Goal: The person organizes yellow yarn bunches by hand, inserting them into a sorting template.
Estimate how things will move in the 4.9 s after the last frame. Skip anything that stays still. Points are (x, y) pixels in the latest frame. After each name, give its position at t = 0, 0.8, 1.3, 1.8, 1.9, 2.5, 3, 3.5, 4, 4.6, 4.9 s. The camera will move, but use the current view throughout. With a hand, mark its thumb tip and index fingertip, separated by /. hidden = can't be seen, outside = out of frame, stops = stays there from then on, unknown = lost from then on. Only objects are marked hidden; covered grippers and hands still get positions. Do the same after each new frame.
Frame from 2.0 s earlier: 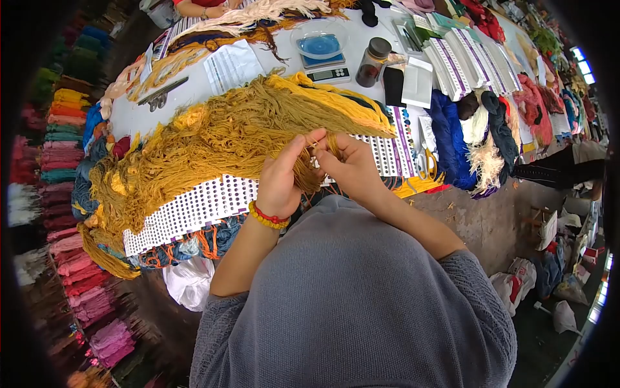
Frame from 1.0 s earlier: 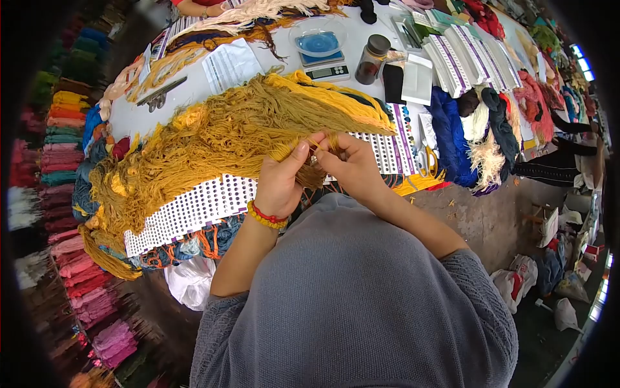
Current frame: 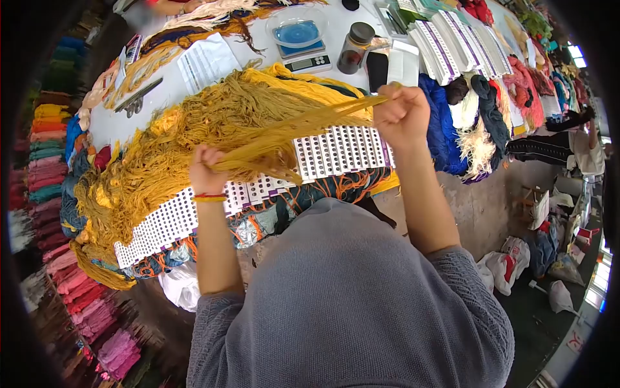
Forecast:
mustard yellow yarn bundle: (247, 157) (226, 146) (279, 135) (287, 132) (286, 134) (278, 134) (282, 130) (282, 131) (279, 133) (183, 157) (232, 130)
thin bunch of yellow yarn: (334, 111) (426, 117) (381, 124) (382, 123) (381, 125) (374, 123) (373, 122) (371, 124) (363, 121) (305, 133) (307, 131)
left hand: (204, 146)/(204, 153) (263, 133)/(269, 135) (335, 131)/(336, 138) (338, 131)/(342, 131) (337, 130)/(340, 132) (326, 131)/(320, 134) (325, 128)/(325, 133) (327, 128)/(325, 135) (327, 122)/(333, 128) (141, 136)/(146, 136) (271, 124)/(273, 132)
right hand: (404, 91)/(402, 99) (406, 116)/(403, 119) (343, 133)/(343, 131) (343, 133)/(347, 128) (341, 131)/(346, 128) (345, 134)/(348, 129) (345, 133)/(348, 128) (344, 133)/(348, 129) (337, 134)/(341, 123) (336, 136)/(340, 125) (343, 134)/(344, 127)

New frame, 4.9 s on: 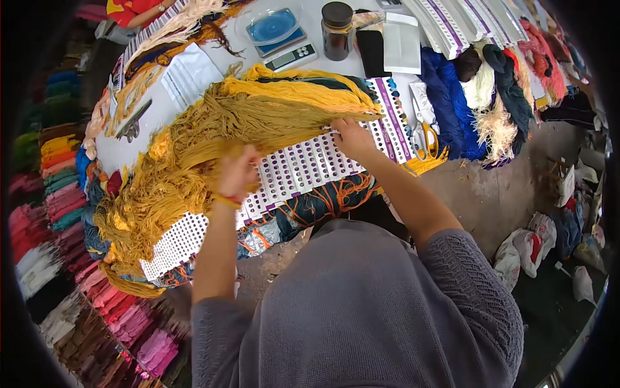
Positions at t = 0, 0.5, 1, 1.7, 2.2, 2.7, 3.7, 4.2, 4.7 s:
mustard yellow yarn bundle: (208, 163) (259, 147) (264, 143) (275, 138) (257, 145) (221, 150) (232, 209) (248, 232) (236, 214)
thin bunch of yellow yarn: (295, 139) (312, 131) (319, 127) (325, 124) (315, 131) (296, 135) hidden hidden hidden
left hand: (247, 146)/(252, 154) (314, 135)/(319, 140) (317, 130)/(320, 136) (326, 131)/(326, 134) (290, 135)/(287, 142) (252, 128)/(271, 135) (242, 204)/(265, 192) (223, 200)/(273, 188) (252, 216)/(274, 198)
right hand: (336, 136)/(336, 127) (329, 131)/(331, 127) (332, 133)/(333, 126) (334, 130)/(336, 125) (337, 129)/(338, 124) (323, 136)/(323, 130) (280, 208)/(278, 207) (274, 221)/(259, 213) (282, 219)/(280, 217)

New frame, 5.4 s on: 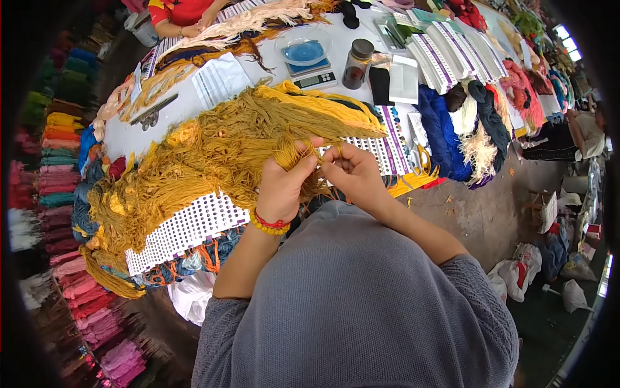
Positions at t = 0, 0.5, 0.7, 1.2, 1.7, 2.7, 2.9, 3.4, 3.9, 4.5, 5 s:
mustard yellow yarn bundle: (287, 155) (289, 160) (291, 161) (288, 165) (297, 175) (314, 182) (313, 181) (284, 172) (288, 163) (280, 160) (179, 182)
thin bunch of yellow yarn: hidden hidden hidden hidden hidden (345, 165) (337, 166) (336, 163) (335, 159) (351, 121) (407, 99)
left hand: (312, 156)/(315, 143) (315, 163)/(314, 151) (318, 164)/(317, 153) (305, 167)/(309, 154) (327, 173)/(332, 170) (294, 157)/(333, 154) (296, 159)/(333, 154) (308, 165)/(318, 160) (312, 156)/(322, 153) (244, 146)/(242, 155) (84, 175)/(89, 175)
right hand: (325, 166)/(324, 165) (327, 168)/(327, 167) (329, 173)/(328, 171) (335, 171)/(332, 169) (336, 179)/(334, 181) (329, 175)/(326, 175) (322, 180)/(323, 182) (321, 172)/(320, 175) (320, 171)/(323, 171) (391, 101)/(389, 105) (507, 116)/(504, 115)

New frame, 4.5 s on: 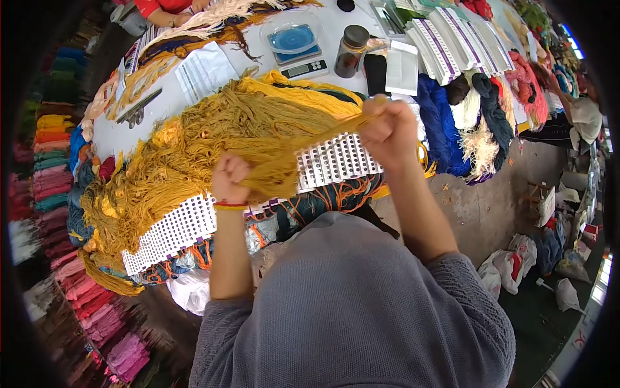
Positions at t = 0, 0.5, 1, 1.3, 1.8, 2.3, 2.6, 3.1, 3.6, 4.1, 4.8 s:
mustard yellow yarn bundle: (263, 167) (166, 184) (271, 138) (281, 117) (286, 138) (289, 139) (289, 139) (282, 137) (296, 131) (271, 141) (284, 142)
thin bunch of yellow yarn: (339, 128) (405, 104) (387, 126) (400, 118) (386, 126) (385, 125) (385, 126) (381, 126) (382, 123) (338, 133) hidden
left hand: (224, 153)/(222, 163) (72, 191)/(77, 190) (323, 133)/(326, 141) (320, 93)/(320, 107) (337, 137)/(340, 141) (341, 134)/(345, 135) (340, 134)/(343, 136) (328, 135)/(324, 134) (341, 129)/(345, 134) (289, 139)/(291, 144) (328, 132)/(338, 136)
right hand: (386, 108)/(383, 113) (513, 117)/(510, 115) (358, 140)/(359, 141) (368, 107)/(367, 107) (349, 135)/(349, 132) (349, 135)/(350, 131) (348, 134)/(351, 132) (350, 136)/(353, 131) (351, 134)/(353, 130) (342, 141)/(346, 131) (331, 149)/(328, 149)

